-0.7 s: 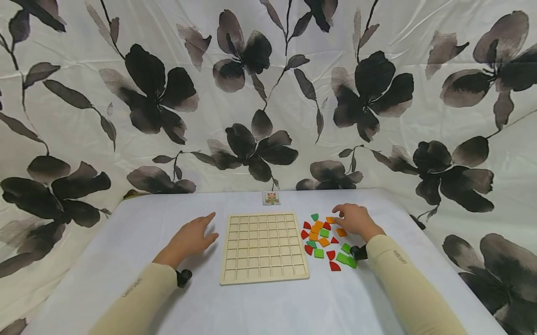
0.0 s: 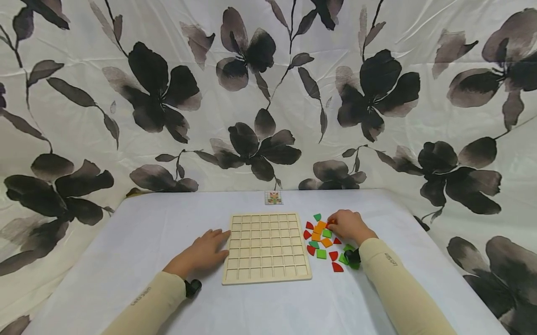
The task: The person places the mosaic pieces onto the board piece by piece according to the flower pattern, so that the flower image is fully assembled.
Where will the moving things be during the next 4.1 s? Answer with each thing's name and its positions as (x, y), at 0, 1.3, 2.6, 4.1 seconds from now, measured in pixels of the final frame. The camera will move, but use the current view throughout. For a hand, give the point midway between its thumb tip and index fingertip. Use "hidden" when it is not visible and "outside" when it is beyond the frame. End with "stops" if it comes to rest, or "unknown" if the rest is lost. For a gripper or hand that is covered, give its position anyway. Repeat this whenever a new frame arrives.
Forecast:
red quarter-circle tile: (329, 224) (292, 217) (256, 227) (255, 227)
right hand: (319, 225) (283, 213) (246, 222) (292, 216)

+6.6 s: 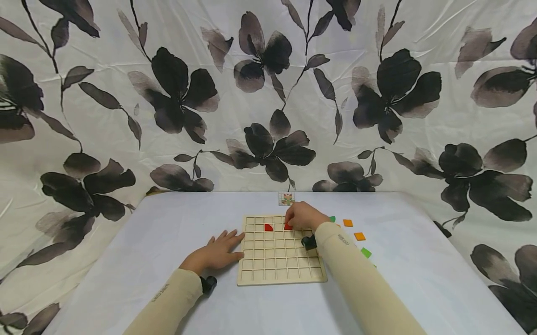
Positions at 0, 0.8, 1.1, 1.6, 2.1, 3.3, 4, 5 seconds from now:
red triangle tile: (352, 244) (352, 244) (352, 244) (352, 244) (352, 244) (355, 240) (335, 230) (282, 224)
right hand: (280, 223) (280, 225) (291, 220) (312, 219) (331, 232) (341, 245) (324, 234) (273, 227)

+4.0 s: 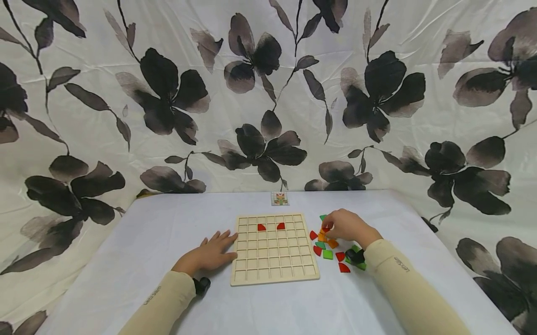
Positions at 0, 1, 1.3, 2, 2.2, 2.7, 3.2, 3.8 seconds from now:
red triangle tile: (326, 228) (275, 224) (271, 224) stops
right hand: (316, 233) (266, 227) (262, 226) (263, 227) (262, 226) (271, 222) (294, 222) (312, 233)

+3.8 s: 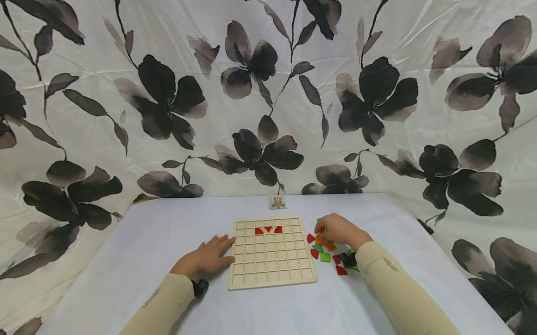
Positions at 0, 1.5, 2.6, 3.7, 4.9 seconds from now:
orange square tile: (320, 240) (313, 233) (276, 236) (269, 238) (270, 238)
right hand: (309, 236) (303, 234) (267, 235) (260, 239) (296, 227)

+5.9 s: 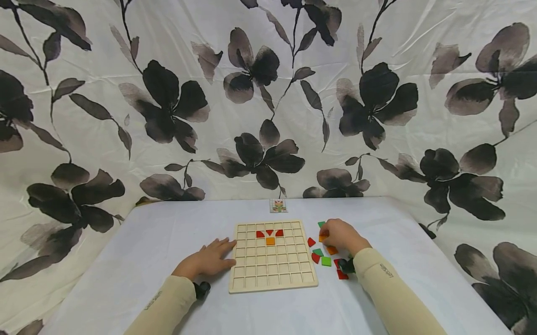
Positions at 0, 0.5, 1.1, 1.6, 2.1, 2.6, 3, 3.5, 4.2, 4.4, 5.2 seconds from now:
orange square tile: (323, 238) (322, 237) (310, 235) (291, 236) (281, 241) stops
orange square tile: (326, 232) (326, 232) (326, 232) (326, 232) (326, 232) (326, 232) (326, 232) (326, 231) (326, 229) (325, 229) (295, 232)
right hand: (313, 239) (311, 239) (300, 235) (280, 235) (271, 241) (271, 241) (278, 238) (300, 230) (315, 232) (314, 232) (284, 234)

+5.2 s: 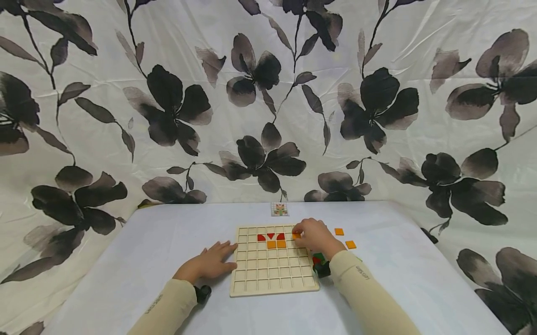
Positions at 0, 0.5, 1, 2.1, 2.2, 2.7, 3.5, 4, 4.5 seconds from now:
orange square tile: (296, 235) (272, 241) (262, 246) stops
orange square tile: (339, 232) (339, 232) (339, 232) (339, 232) (339, 232) (338, 231) (338, 230) (338, 232) (318, 233)
right hand: (286, 237) (262, 241) (253, 247) (264, 242) (268, 240) (297, 233) (326, 231) (327, 233) (307, 235)

